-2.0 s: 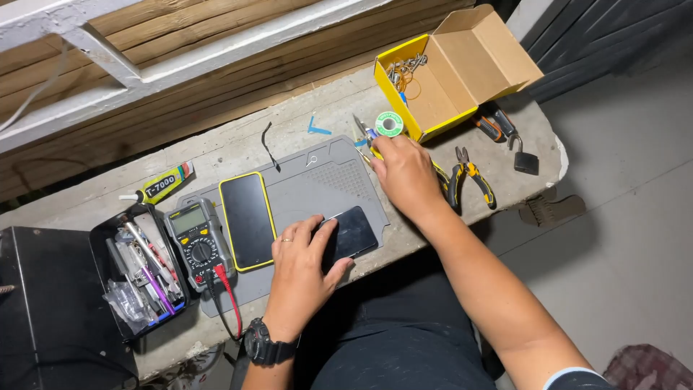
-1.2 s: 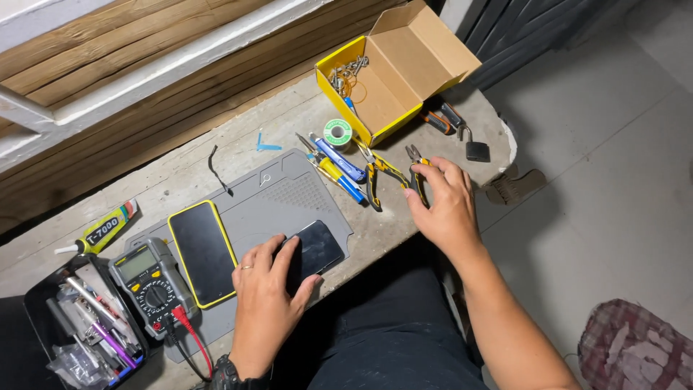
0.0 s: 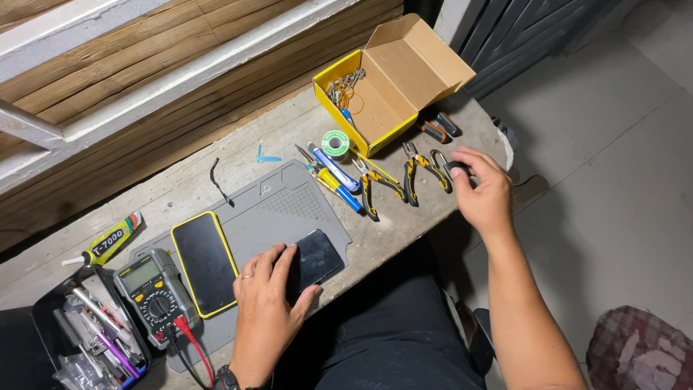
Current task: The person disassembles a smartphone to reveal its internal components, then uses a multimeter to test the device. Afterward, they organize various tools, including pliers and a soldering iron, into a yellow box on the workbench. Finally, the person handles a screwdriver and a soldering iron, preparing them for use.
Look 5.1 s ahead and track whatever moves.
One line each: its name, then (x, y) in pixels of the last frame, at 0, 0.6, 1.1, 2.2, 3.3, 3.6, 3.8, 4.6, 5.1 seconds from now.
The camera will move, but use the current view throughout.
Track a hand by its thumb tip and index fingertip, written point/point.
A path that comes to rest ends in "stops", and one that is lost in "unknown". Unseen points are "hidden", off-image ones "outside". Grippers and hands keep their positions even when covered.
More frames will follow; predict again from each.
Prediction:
black smartphone: (307, 263) (306, 265) (300, 259) (284, 241) (252, 250) (251, 250) (251, 252) (274, 262) (282, 258)
left hand: (317, 288)/(293, 248) (318, 285)/(286, 241) (314, 278)/(277, 230) (301, 278)/(263, 219) (226, 254)/(265, 228) (217, 257)/(262, 229) (242, 255)/(276, 234) (262, 264)/(280, 242) (270, 264)/(292, 252)
right hand: (458, 171)/(451, 157) (487, 163)/(482, 153) (360, 238)/(353, 219) (314, 221)/(296, 215) (262, 310)/(261, 263) (263, 310)/(264, 260) (261, 317)/(263, 262) (271, 259)/(255, 247) (284, 242)/(288, 250)

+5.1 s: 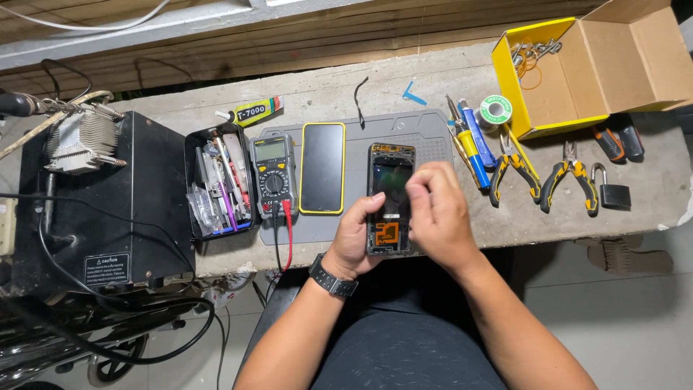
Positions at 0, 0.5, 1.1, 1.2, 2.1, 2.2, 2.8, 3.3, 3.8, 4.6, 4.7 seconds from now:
black smartphone: (390, 198) (373, 200) (393, 192) (394, 194) (391, 201) stops
red and black test leads: (284, 241) (284, 241) (284, 241) (284, 241) (284, 241) (284, 241) (284, 241) (284, 241) (266, 246) stops
left hand: (382, 197)/(406, 196) (367, 201)/(401, 201) (399, 221)/(391, 163) (403, 221)/(395, 165) (407, 227)/(391, 172) (401, 222)/(394, 178) (359, 307)/(390, 232) (261, 244)/(264, 239) (221, 257)/(229, 274) (230, 244)/(224, 239) (232, 247)/(225, 241)
right hand: (417, 182)/(413, 192) (441, 191)/(447, 166) (441, 190)/(441, 184) (433, 192)/(435, 185) (431, 194)/(436, 194) (434, 201)/(434, 219) (352, 226)/(302, 227) (328, 288)/(332, 283) (277, 255)/(311, 268) (255, 259)/(251, 257) (255, 259)/(251, 257)

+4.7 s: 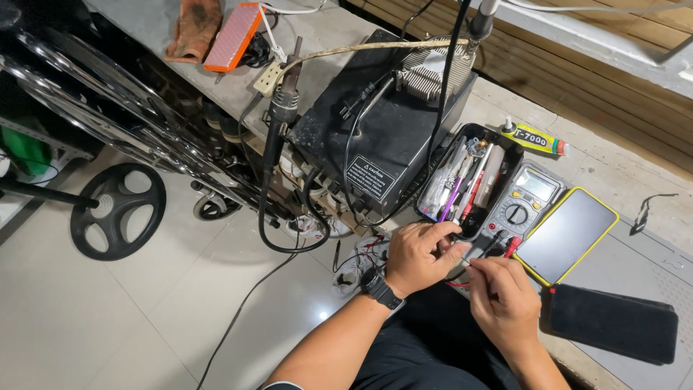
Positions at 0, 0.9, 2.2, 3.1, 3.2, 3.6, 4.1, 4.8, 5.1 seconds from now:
gray digital multimeter: (522, 206) (522, 206) (522, 206) (522, 206) (522, 206) (520, 208) (513, 226) (505, 227) (506, 227)
red and black test leads: (472, 263) (477, 258) (483, 260) (482, 264) (484, 264) (499, 261) (487, 267) (479, 291) (480, 294)
left hand: (468, 244)/(460, 233) (463, 244)/(453, 246) (460, 244)/(454, 242) (448, 241)/(449, 234) (451, 247)/(453, 242) (498, 271)/(499, 270) (504, 256)/(508, 253) (485, 270)/(500, 257) (493, 266)/(498, 255)
right hand: (473, 267)/(473, 263) (476, 267)/(478, 261) (476, 267)/(479, 262) (537, 219)/(532, 212) (530, 216)/(529, 207) (516, 248)/(519, 236) (496, 264)/(503, 254) (496, 279)/(506, 267) (500, 279)/(510, 276)

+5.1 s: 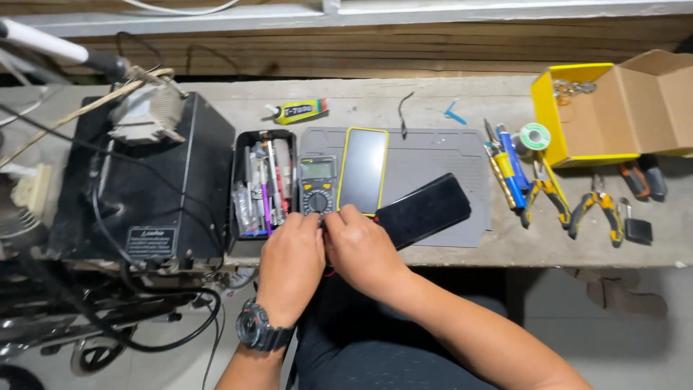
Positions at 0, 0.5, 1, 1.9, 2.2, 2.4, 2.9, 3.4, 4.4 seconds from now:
gray digital multimeter: (317, 193) (318, 193) (319, 206) (321, 215) stops
red and black test leads: (327, 260) (328, 263) (334, 263) (330, 271) (329, 271) (321, 257) hidden hidden (315, 251)
left hand: (317, 233)/(317, 222) (314, 228)/(317, 229) (323, 248)/(317, 243) (319, 255)/(311, 251) (304, 248)/(304, 231) (327, 250)/(315, 245) (331, 249)/(327, 248) (329, 253)/(325, 249) (295, 252)/(299, 253)
right hand: (332, 238)/(335, 231) (337, 240)/(334, 231) (336, 244)/(329, 228) (329, 250)/(321, 244) (331, 248)/(322, 243) (336, 250)/(319, 237) (346, 248)/(325, 237) (346, 249)/(325, 239) (335, 254)/(316, 243)

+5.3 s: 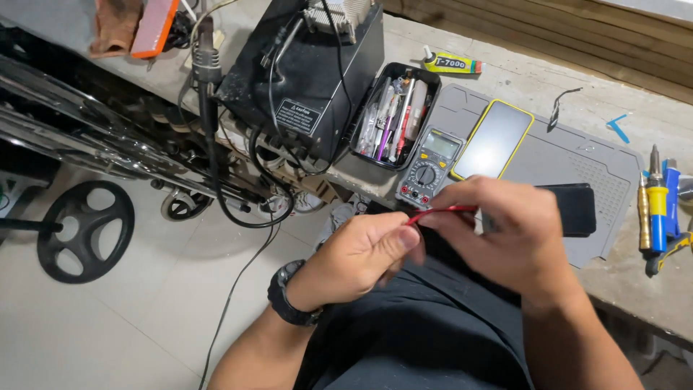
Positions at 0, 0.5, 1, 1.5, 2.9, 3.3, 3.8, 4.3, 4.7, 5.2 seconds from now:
gray digital multimeter: (429, 168) (429, 168) (429, 168) (429, 168) (429, 168) (429, 168) (424, 171) (465, 178) (603, 202) outside
red and black test leads: (431, 217) (345, 263) (299, 235) (317, 228) (578, 214) (440, 199) (385, 201) (408, 213) (523, 223) (643, 246)
left hand: (412, 231)/(414, 263) (343, 240)/(367, 254) (299, 229)/(327, 204) (305, 220)/(331, 191) (611, 225)/(598, 183) (440, 167)/(441, 168) (404, 201)/(394, 183) (439, 212)/(428, 201) (569, 255)/(566, 195) outside/(686, 235)
right hand: (425, 211)/(437, 210) (383, 314)/(354, 291) (333, 309)/(319, 272) (349, 287)/(340, 269) (589, 236)/(580, 217) (470, 240)/(478, 196) (424, 200)/(443, 174) (459, 218)/(489, 185) (605, 251)/(637, 211) outside

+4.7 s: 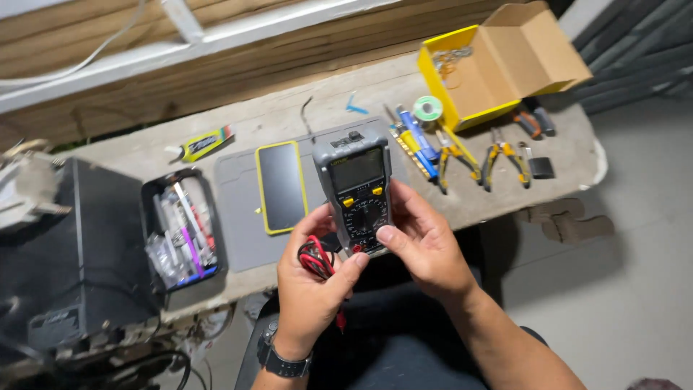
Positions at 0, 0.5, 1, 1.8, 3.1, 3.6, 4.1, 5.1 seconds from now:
gray digital multimeter: (358, 193) (445, 143) (523, 38) (465, 80) hidden (486, 65) stops
red and black test leads: (317, 258) (408, 200) (393, 181) (385, 173) (482, 7) (458, 57) (453, 78) (446, 89)
left hand: (363, 255)/(330, 209) (449, 204)/(427, 168) (431, 184)/(419, 166) (422, 176)/(411, 162) outside (461, 22)/(428, 8) (440, 76)/(442, 62) (445, 84)/(437, 79)
right hand: (382, 231)/(383, 182) (472, 188)/(482, 146) outside (461, 28)/(451, 32) (485, 52)/(484, 6) (459, 93)/(469, 55) (458, 105)/(474, 72) (456, 103)/(453, 96)

